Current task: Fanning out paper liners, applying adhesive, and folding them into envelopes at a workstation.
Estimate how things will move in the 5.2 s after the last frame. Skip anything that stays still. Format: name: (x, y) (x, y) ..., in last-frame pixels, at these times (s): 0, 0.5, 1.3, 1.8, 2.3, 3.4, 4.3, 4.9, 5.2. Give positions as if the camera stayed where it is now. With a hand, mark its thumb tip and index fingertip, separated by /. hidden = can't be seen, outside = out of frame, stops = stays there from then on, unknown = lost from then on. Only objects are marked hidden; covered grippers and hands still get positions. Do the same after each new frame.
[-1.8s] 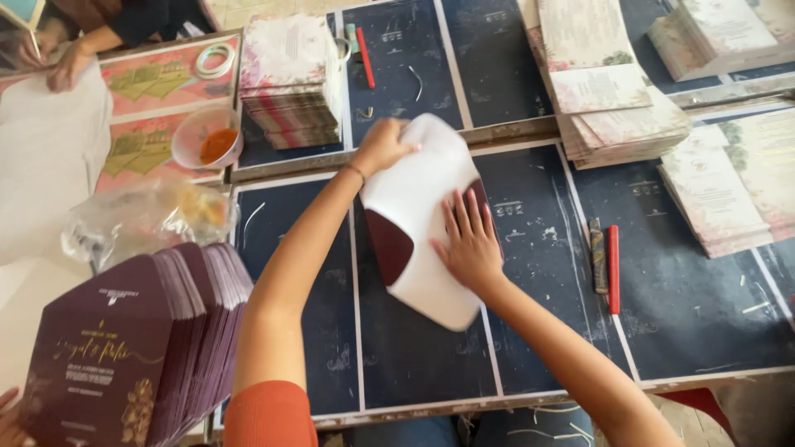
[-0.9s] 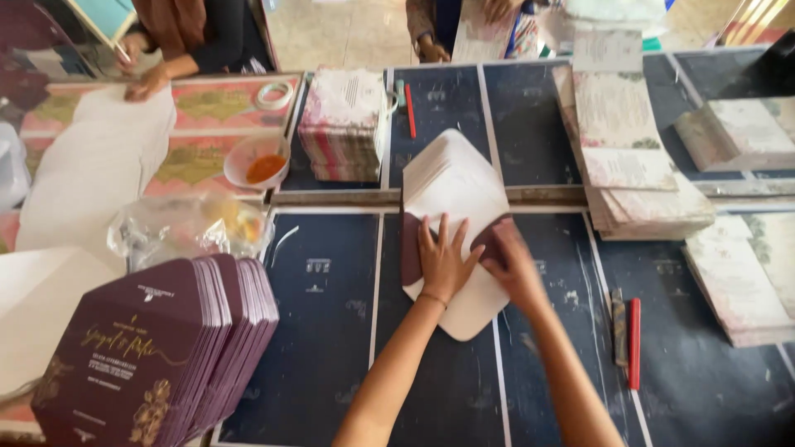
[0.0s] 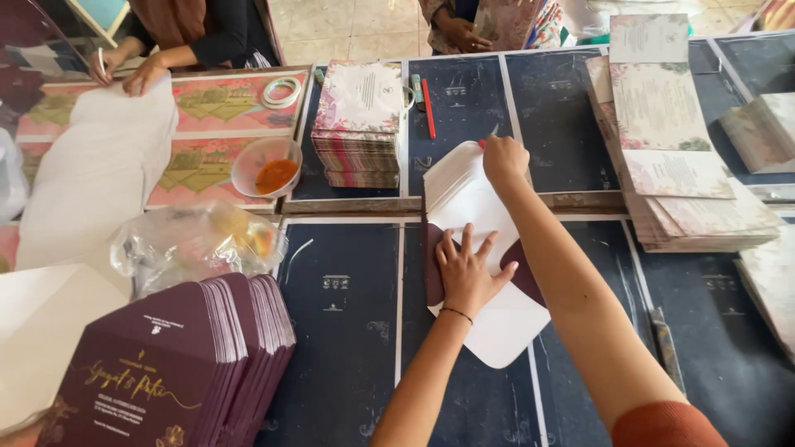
stack of white and maroon envelope blanks: (482, 251) (489, 253) (490, 262) (487, 266) (486, 273) (480, 284) (486, 299) stops
red stick tool: (484, 144) (480, 159) (488, 211) (526, 229) (524, 239) (520, 289) (450, 241) (465, 237) (476, 184)
left hand: (512, 265)/(496, 234) (517, 270)/(501, 240) (515, 294)/(501, 262) (517, 301)/(503, 266) (514, 315)/(503, 278) (497, 351)/(491, 308) (512, 363)/(493, 327) stops
right hand: (491, 149)/(490, 154) (487, 162)/(489, 166) (501, 229)/(485, 199) (527, 252)/(527, 238) (528, 260)/(521, 227) (512, 309)/(515, 283) (476, 257)/(455, 226) (480, 254)/(466, 233) (486, 182)/(488, 181)

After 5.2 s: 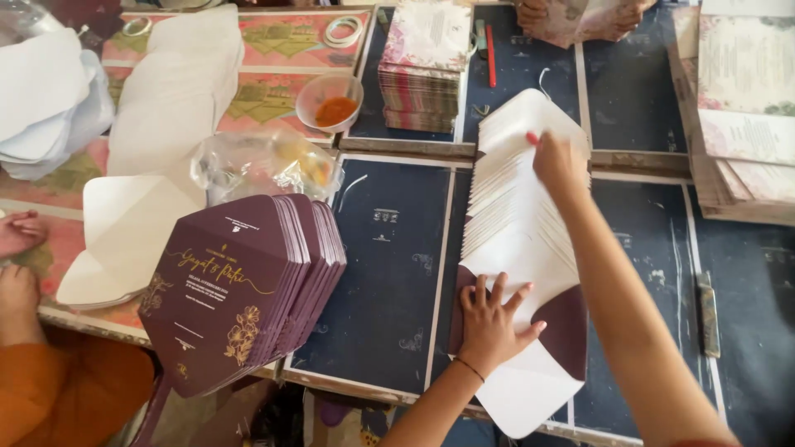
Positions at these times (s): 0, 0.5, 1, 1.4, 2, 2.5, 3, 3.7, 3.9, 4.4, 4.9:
stack of white and maroon envelope blanks: (524, 261) (527, 262) (527, 272) (524, 271) (527, 281) (526, 281) (524, 286) (522, 282) (520, 283) (518, 292) (515, 296)
red stick tool: (533, 139) (545, 128) (560, 188) (558, 220) (546, 204) (504, 198) (510, 158) (577, 278) (552, 333) (556, 326) (560, 318)
left hand: (541, 324)/(530, 284) (546, 332)/(533, 293) (543, 343)/(531, 304) (539, 353)/(526, 313) (541, 354)/(528, 316) (542, 362)/(528, 321) (538, 369)/(526, 328) (536, 376)/(524, 334) (533, 385)/(521, 342) (532, 397)/(517, 351) (530, 392)/(514, 361)
right hand: (540, 144)/(542, 143) (554, 133)/(555, 137) (571, 195)/(576, 203) (564, 246)/(567, 239) (550, 211)/(560, 216) (514, 210)/(506, 189) (517, 162)/(517, 158) (577, 306)/(577, 289) (552, 381)/(550, 343) (558, 353)/(565, 343) (558, 354)/(560, 311)

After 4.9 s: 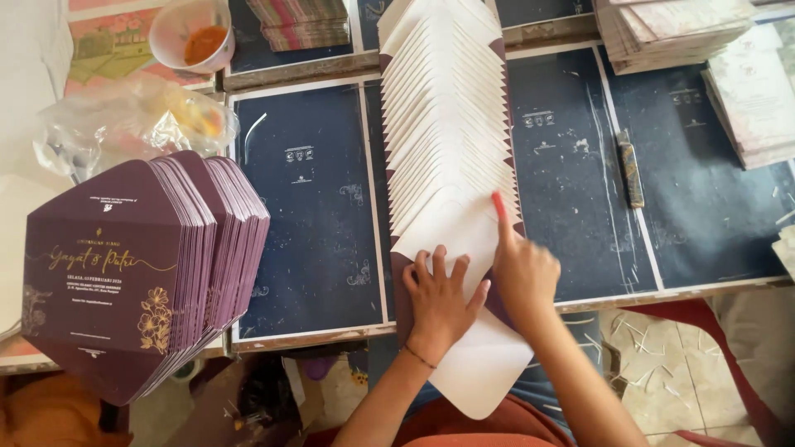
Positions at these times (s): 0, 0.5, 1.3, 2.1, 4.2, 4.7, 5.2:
red stick tool: (499, 209) (406, 187) (470, 201) hidden (494, 185) (494, 184) (486, 192)
left hand: (486, 286)/(465, 262) (485, 289)/(465, 261) (489, 295)/(471, 262) (329, 318)/(314, 309) unknown
right hand: (505, 243)/(498, 202) (422, 198)/(415, 186) (481, 211)/(481, 207) unknown

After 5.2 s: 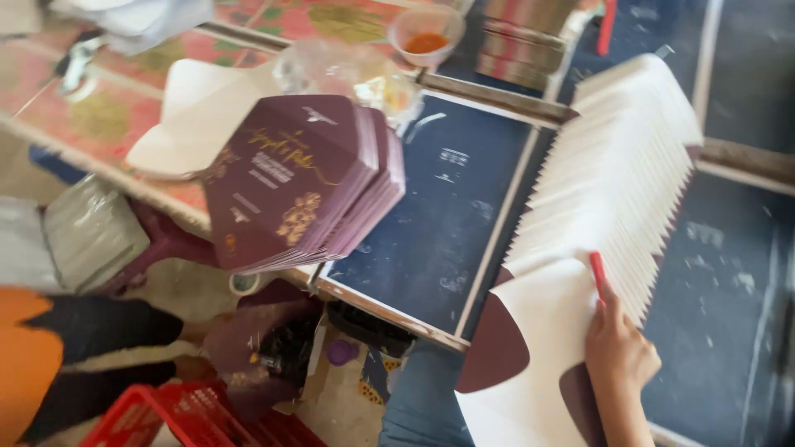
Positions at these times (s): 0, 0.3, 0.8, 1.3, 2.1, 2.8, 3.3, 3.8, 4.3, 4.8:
stack of white and maroon envelope blanks: (578, 255) (578, 255) (581, 284) (577, 279) (577, 279) (580, 266) (584, 268) (579, 274) (582, 274) (587, 270)
red stick tool: (600, 278) (601, 282) (647, 269) (618, 318) (573, 242) (595, 175) (603, 152) (644, 214) (634, 275) (699, 313)
right hand: (600, 310)/(608, 288) (597, 314)/(603, 291) (637, 289)/(642, 290) (611, 354)/(615, 344) (584, 260)/(584, 251) (596, 192)/(609, 198) (616, 165)/(606, 164) (638, 243)/(639, 234) (628, 300)/(630, 292) (687, 335)/(695, 322)

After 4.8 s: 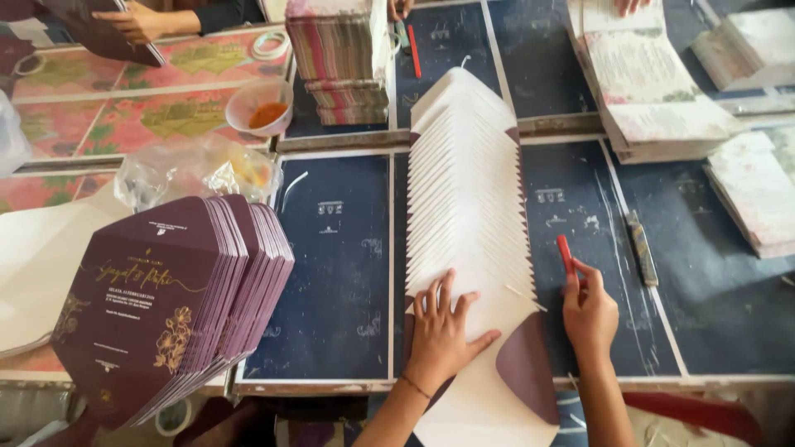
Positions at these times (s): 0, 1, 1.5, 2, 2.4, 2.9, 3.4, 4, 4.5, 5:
stack of white and maroon envelope blanks: (472, 261) (473, 262) (470, 260) (468, 249) (466, 257) (468, 255) (469, 247) (466, 236) (472, 253) (473, 257)
worn gray utility knife: (641, 250) (634, 223) hidden hidden hidden hidden hidden hidden hidden hidden
bunch of white adhesive backing strips: hidden hidden hidden hidden (538, 127) (483, 207) (504, 81) (405, 171) (458, 146) (413, 151)
left hand: (499, 329)/(474, 296) (498, 330)/(476, 294) (503, 331)/(477, 285) (501, 334)/(486, 283) (494, 326)/(484, 278) (469, 298)/(485, 233) (468, 312)/(474, 227) (466, 309)/(469, 228) (468, 278)/(471, 249) (467, 315)/(468, 282)
right hand: (572, 278)/(574, 264) (623, 232)/(646, 231) (526, 312)/(527, 282) (506, 273)/(512, 256) (546, 143)/(550, 121) (498, 218)/(500, 201) (521, 101)/(521, 83) (422, 169)/(416, 159) (477, 151)/(451, 130) (448, 157)/(429, 141)

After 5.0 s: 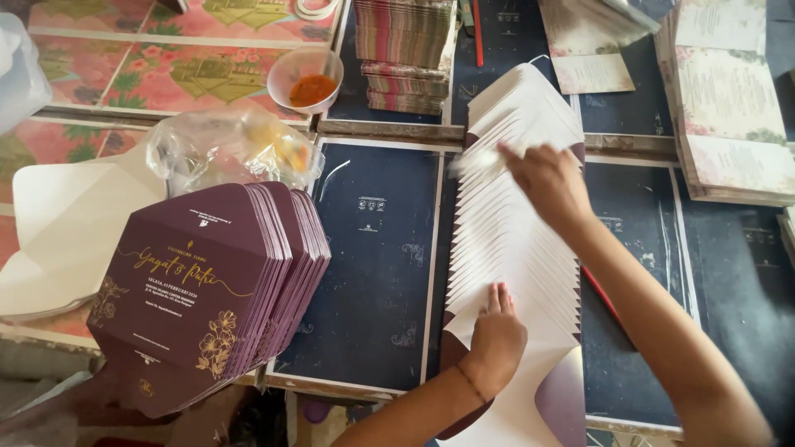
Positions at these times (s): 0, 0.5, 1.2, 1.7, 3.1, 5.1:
stack of white and maroon envelope blanks: (517, 271) (516, 268) (518, 290) (504, 270) (517, 302) (482, 264)
bunch of white adhesive backing strips: (481, 159) (462, 217) (561, 226) (478, 273) (623, 344) hidden
left hand: (503, 329)/(508, 296) (503, 332)/(511, 310) (501, 333)/(507, 345) (515, 376)/(514, 360) (501, 363)/(498, 357) unknown
right hand: (518, 171)/(500, 150) (477, 222)/(462, 197) (575, 229)/(558, 212) (490, 295)/(475, 266) (660, 366)/(652, 325) unknown

